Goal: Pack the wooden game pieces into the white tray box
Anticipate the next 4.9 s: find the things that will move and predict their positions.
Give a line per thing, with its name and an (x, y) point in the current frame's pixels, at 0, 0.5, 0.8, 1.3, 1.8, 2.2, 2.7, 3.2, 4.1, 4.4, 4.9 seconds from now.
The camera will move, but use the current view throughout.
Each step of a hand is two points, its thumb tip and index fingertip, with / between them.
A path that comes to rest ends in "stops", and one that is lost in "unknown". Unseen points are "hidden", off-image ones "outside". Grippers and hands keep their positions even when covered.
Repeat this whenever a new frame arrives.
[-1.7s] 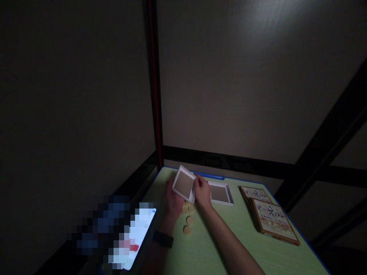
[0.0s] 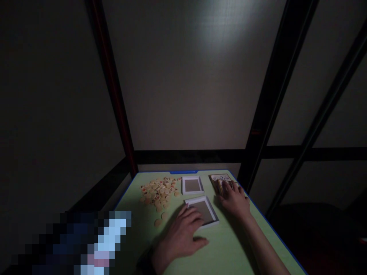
white tray box: (202, 211) (202, 208) (196, 181) stops
left hand: (207, 243)/(206, 225) (200, 222)/(205, 224) (198, 189)/(198, 195) (173, 208)/(172, 203) (156, 211)/(159, 206) (154, 206)/(156, 205) (151, 208)/(158, 207) (162, 207)/(166, 208) (163, 209)/(164, 208) (159, 203)/(161, 204) (160, 205)/(164, 198)
right hand: (221, 194)/(223, 182) (217, 185)/(221, 178) (218, 180)/(218, 176) (200, 195)/(195, 192) (177, 218)/(172, 214) (164, 209)/(162, 207) (165, 206)/(164, 208) (167, 205)/(166, 204) (168, 202)/(167, 206) (172, 196)/(169, 200) (172, 199)/(169, 198)

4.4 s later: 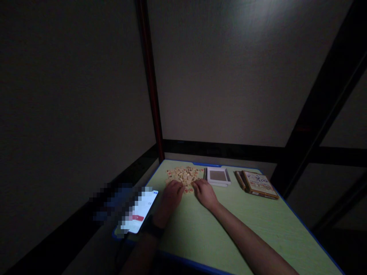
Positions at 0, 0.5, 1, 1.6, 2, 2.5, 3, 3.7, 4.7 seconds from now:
left hand: (182, 187)/(184, 188) (183, 189)/(186, 184) (179, 187)/(183, 188) (174, 185)/(176, 184) (173, 189)/(177, 191) (176, 187)/(178, 189) (181, 195)/(180, 189) stops
right hand: (194, 184)/(191, 187) (194, 187)/(192, 186) (198, 184)/(195, 185) (198, 185)/(195, 188) (196, 187)/(193, 189) (192, 187)/(192, 187) (191, 192)/(190, 190) (191, 190)/(191, 188) (188, 185)/(183, 181)

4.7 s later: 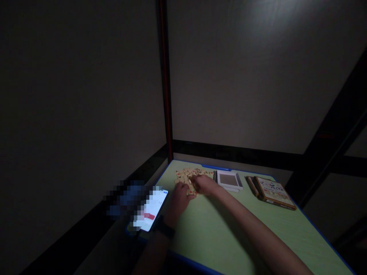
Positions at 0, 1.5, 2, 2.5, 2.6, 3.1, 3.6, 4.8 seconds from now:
left hand: (192, 195)/(190, 191) (194, 184)/(190, 182) (192, 186)/(195, 180) (183, 201)/(185, 201) (182, 201)/(183, 201) (181, 198)/(183, 199) (201, 205)/(203, 206) (187, 202)/(190, 200)
right hand: (197, 187)/(192, 182) (212, 206)/(203, 204) (207, 204)/(199, 202) (205, 200)/(200, 197) (206, 198)/(201, 195) (210, 195)/(204, 196) (211, 197)/(204, 195) (201, 205)/(195, 203)

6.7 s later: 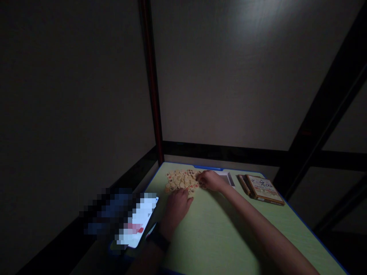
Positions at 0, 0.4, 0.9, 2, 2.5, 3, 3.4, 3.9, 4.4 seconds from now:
right hand: (204, 181)/(200, 184) (202, 186)/(198, 187) (203, 193)/(194, 190) (191, 183)/(191, 178) (190, 183)/(189, 177) (192, 185)/(188, 175) (194, 180)/(191, 181) (193, 184)/(193, 186) (205, 186)/(200, 185)

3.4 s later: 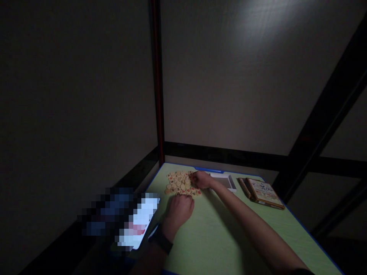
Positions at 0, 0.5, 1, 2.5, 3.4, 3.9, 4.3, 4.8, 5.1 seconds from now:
left hand: (191, 201)/(190, 205) (191, 200)/(190, 205) (192, 201)/(190, 205) (192, 210)/(191, 211) (192, 208)/(191, 210) (192, 208)/(192, 208) (191, 208)/(192, 208) (189, 181)/(190, 173) (185, 176)/(187, 171)
right hand: (195, 181)/(192, 183) (194, 186)/(194, 187) (206, 188)/(201, 187) (187, 185)/(185, 183) (184, 185)/(180, 185) (182, 186)/(179, 186) (181, 189)/(177, 186) (191, 180)/(190, 173) (195, 177)/(193, 173)

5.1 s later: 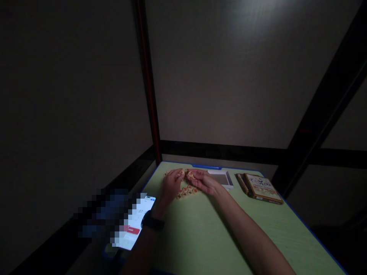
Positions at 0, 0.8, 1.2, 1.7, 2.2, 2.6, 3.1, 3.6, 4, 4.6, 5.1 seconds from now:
handful of wooden game pieces: (190, 176) (193, 179) (193, 181) (195, 179) (199, 191) hidden hidden hidden hidden hidden hidden
left hand: (181, 175)/(183, 169) (188, 183)/(192, 177) (185, 178)/(188, 175) (176, 180)/(177, 179) (186, 191)/(187, 187) (195, 203)/(196, 199) (192, 191)/(193, 189) (178, 185)/(180, 186) (161, 180)/(163, 182) (163, 185)/(164, 184) (163, 187)/(165, 186)
right hand: (191, 175)/(189, 171) (192, 177)/(191, 174) (187, 175)/(190, 177) (190, 174)/(193, 177) (204, 200)/(202, 198) (200, 196)/(200, 194) (207, 200)/(206, 197) (208, 194)/(204, 191) (182, 186)/(180, 186) (181, 183)/(175, 178) (185, 185)/(179, 188)

